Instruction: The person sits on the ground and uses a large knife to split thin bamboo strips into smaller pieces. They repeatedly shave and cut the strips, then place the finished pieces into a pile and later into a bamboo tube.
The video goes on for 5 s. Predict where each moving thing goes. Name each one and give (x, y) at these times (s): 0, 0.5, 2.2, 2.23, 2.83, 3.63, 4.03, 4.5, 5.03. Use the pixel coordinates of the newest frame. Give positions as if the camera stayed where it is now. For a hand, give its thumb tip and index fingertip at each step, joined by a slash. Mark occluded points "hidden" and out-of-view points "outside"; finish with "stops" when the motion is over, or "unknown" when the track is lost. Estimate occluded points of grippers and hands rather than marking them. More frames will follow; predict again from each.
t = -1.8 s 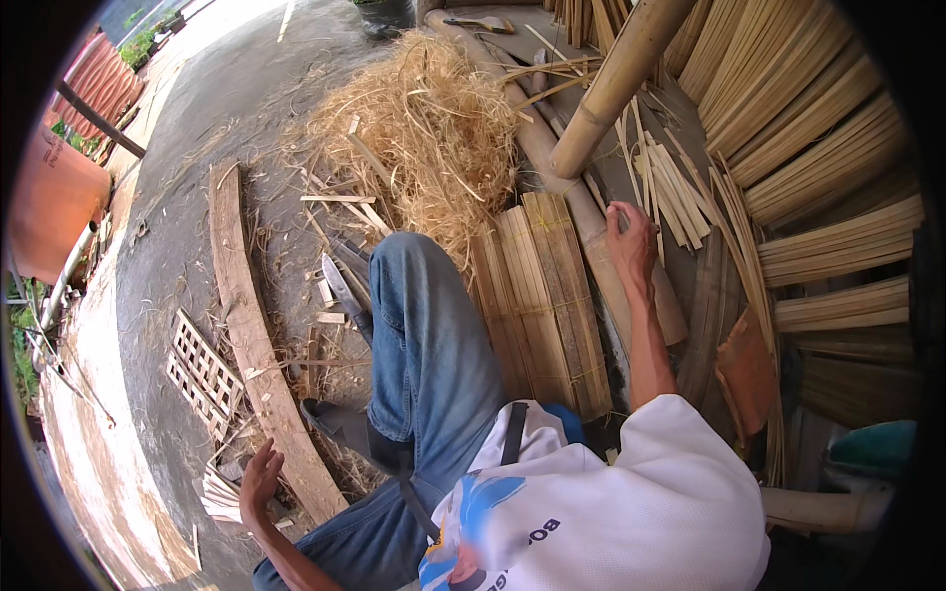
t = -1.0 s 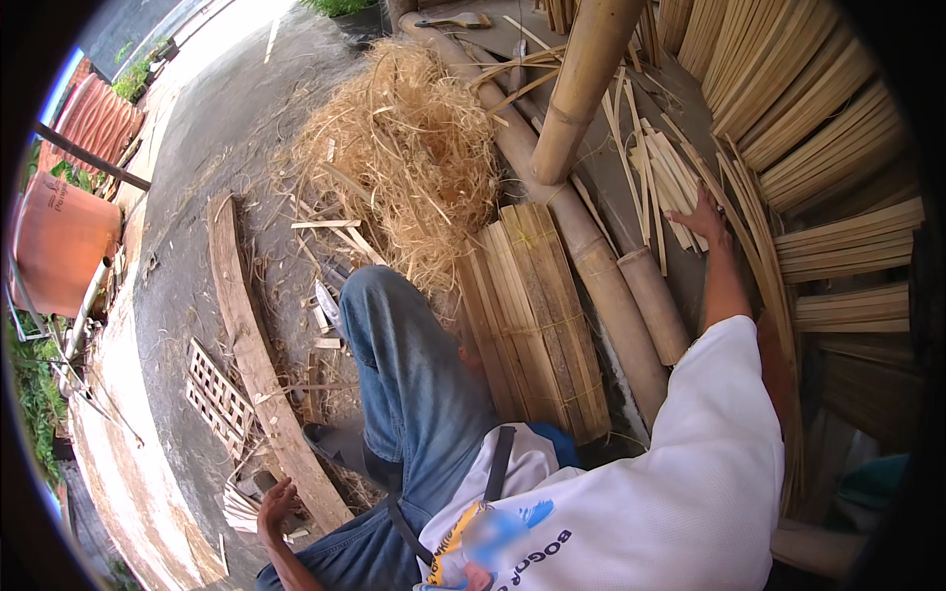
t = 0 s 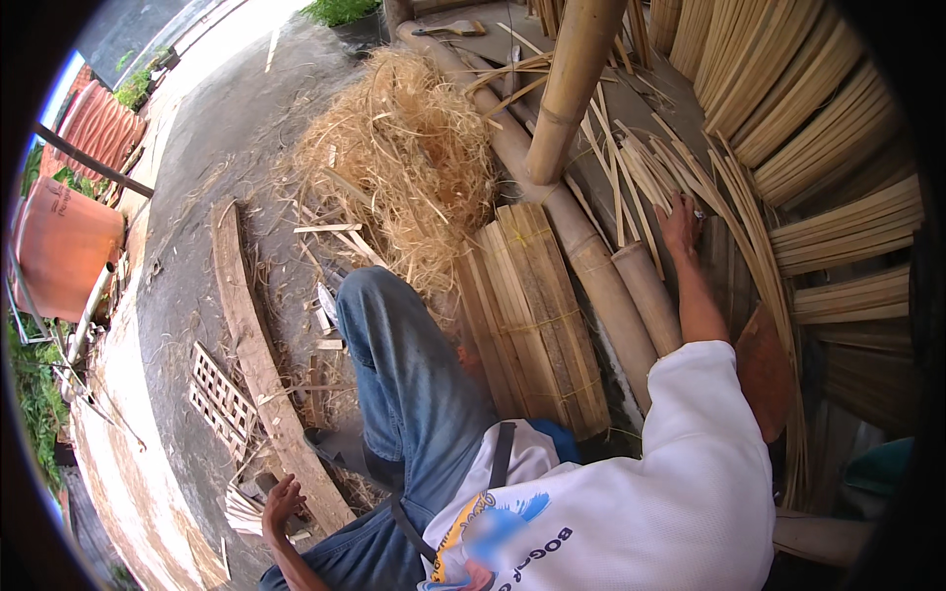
short hollow bamboo tube: (647, 298) (647, 298) (647, 298) (647, 298) (647, 298) (647, 298) (647, 298) (653, 297) (359, 173)
loose pile of narrow bamboo strips: (652, 174) (646, 172) (660, 178) (657, 176) (658, 172) (637, 189) stops
left hand: (295, 485)/(290, 477) (296, 488)/(290, 480) (304, 490)/(298, 480) (304, 491)/(298, 480) (305, 484)/(296, 472) (319, 516)/(312, 506) (315, 507)/(307, 497) (302, 491)/(291, 474) (294, 484)/(284, 471)
right hand: (655, 208)/(674, 192) (655, 203)/(673, 192) (678, 202)/(688, 195) (678, 202)/(687, 194) (679, 195)/(690, 186) (405, 345)/(411, 333) (399, 371)/(390, 362) (639, 274)/(667, 250) (407, 116)/(423, 115)

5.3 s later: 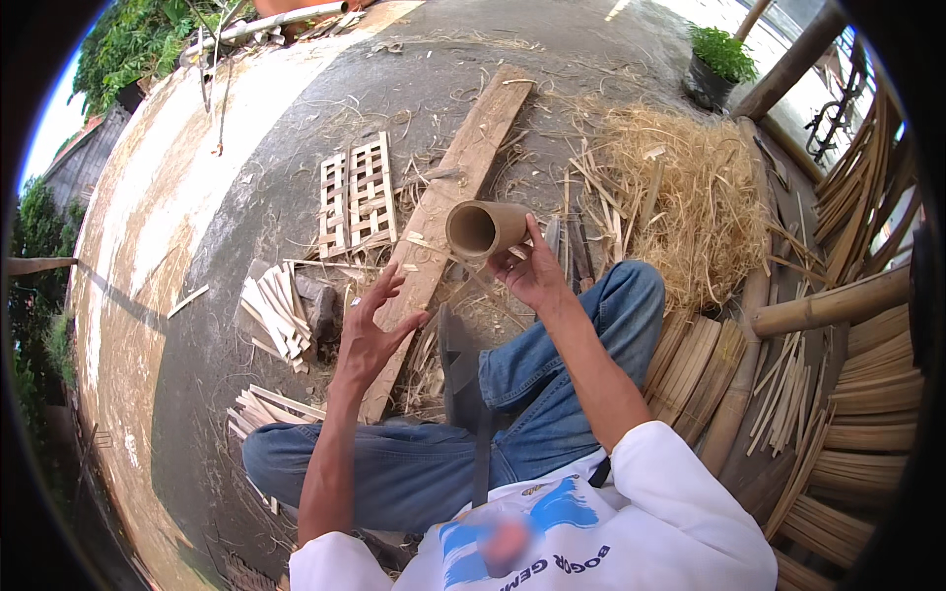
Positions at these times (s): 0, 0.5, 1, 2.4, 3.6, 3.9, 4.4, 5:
short hollow bamboo tube: (486, 229) (379, 297) (349, 313) (371, 323) (373, 308) stops
long thin bamboo stick: (615, 255) (615, 255) (615, 230) (448, 296) (460, 298) (446, 302) (449, 301) (429, 318)
left hand: (424, 319)/(395, 261) (404, 307)/(367, 274) (374, 319)/(333, 285) (398, 340)/(389, 293) (398, 330)/(393, 283) (394, 330)/(393, 286) (396, 328)/(399, 287) (399, 327)/(402, 286)
right hand: (531, 214)/(507, 227) (439, 290)/(437, 303) (612, 252)/(608, 248) (428, 306)/(410, 302) (434, 303)/(431, 292) (422, 308)/(411, 300) (430, 309)/(426, 299) (424, 321)/(422, 314)

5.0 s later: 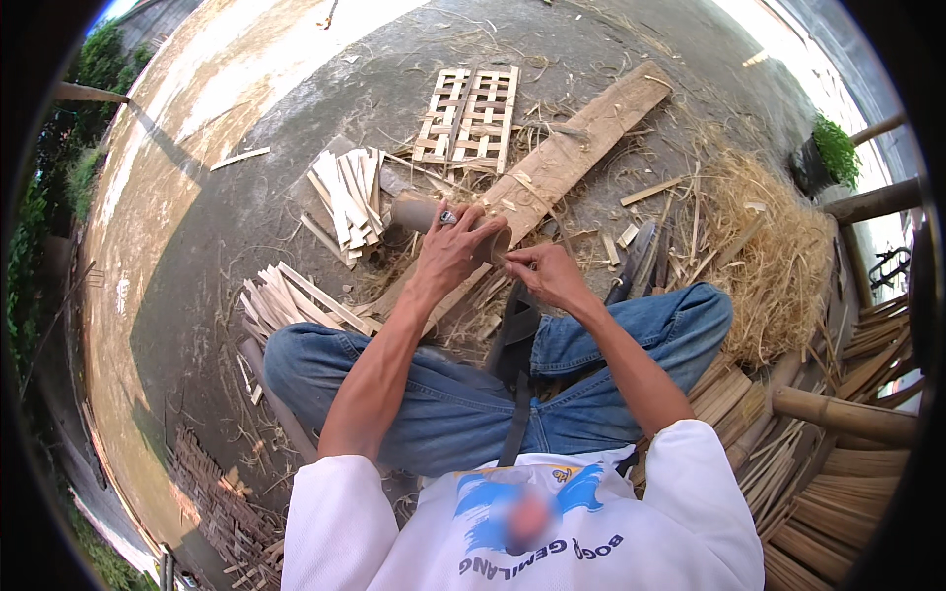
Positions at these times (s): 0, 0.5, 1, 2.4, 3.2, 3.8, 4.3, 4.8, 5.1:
short hollow bamboo tube: (449, 226) (446, 226) (451, 229) (491, 203) (652, 180) (675, 189) (677, 194) (677, 206) (605, 182)
long thin bamboo stick: (517, 262) (511, 259) (504, 261) (607, 232) stops
left hand: (479, 258)/(504, 219) (475, 255)/(499, 218) (479, 256)/(502, 226) (455, 202)/(438, 188) (502, 245)/(482, 226) (503, 267)/(489, 240) (500, 280)/(491, 257) (499, 278)/(490, 256) (508, 234)/(493, 211)
right hand: (514, 262)/(512, 255) (505, 264)/(500, 252) (503, 258)/(504, 255) (565, 203)/(541, 205) (648, 179)/(680, 160) (669, 187)/(701, 166) (664, 200)/(695, 173) (686, 200)/(721, 196) (659, 207)/(630, 203)

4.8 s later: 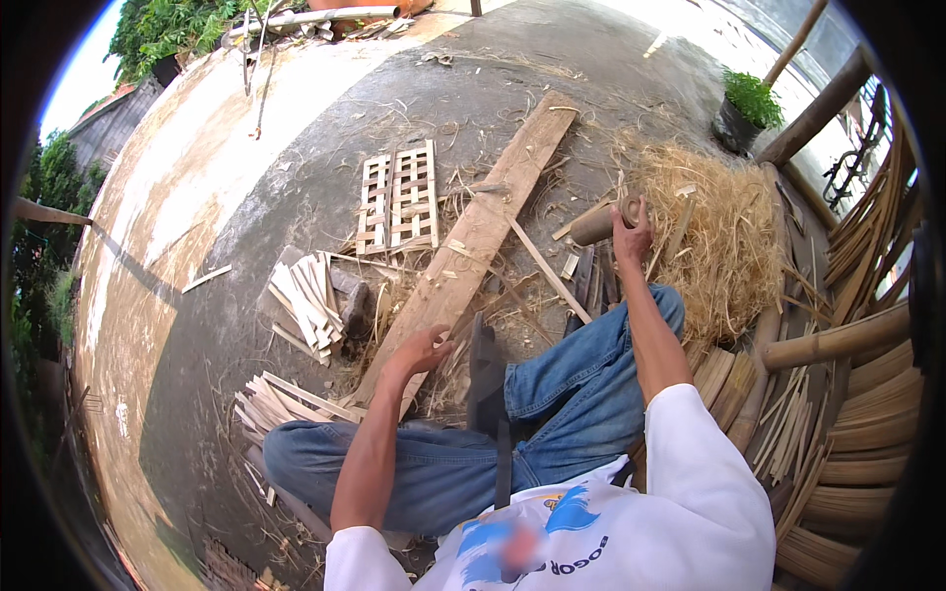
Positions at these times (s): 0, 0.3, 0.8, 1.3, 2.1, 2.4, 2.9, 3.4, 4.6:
short hollow bamboo tube: (605, 222) (527, 226) (413, 293) (409, 316) (399, 328) (390, 338) (390, 342) (390, 353) (387, 351)
bunch of short flat bamboo strips: (307, 301) (307, 301) (307, 301) (307, 301) (312, 297) (312, 294) (314, 290) (308, 282) (401, 220)
left hand: (456, 343)/(444, 326) (448, 303)/(433, 285) (408, 273)/(392, 270) (391, 276)/(380, 290) (340, 310)/(298, 325) (340, 311)/(300, 322) (343, 313)/(299, 317) (338, 308)/(305, 314) (411, 314)/(366, 251)
right hand: (611, 212)/(644, 195) (584, 231)/(558, 236) (490, 288)/(467, 308) (427, 348)/(440, 320) (412, 361)/(417, 322) (405, 363)/(407, 325) (405, 364)/(406, 322) (408, 365)/(407, 326) (383, 210)/(388, 196)

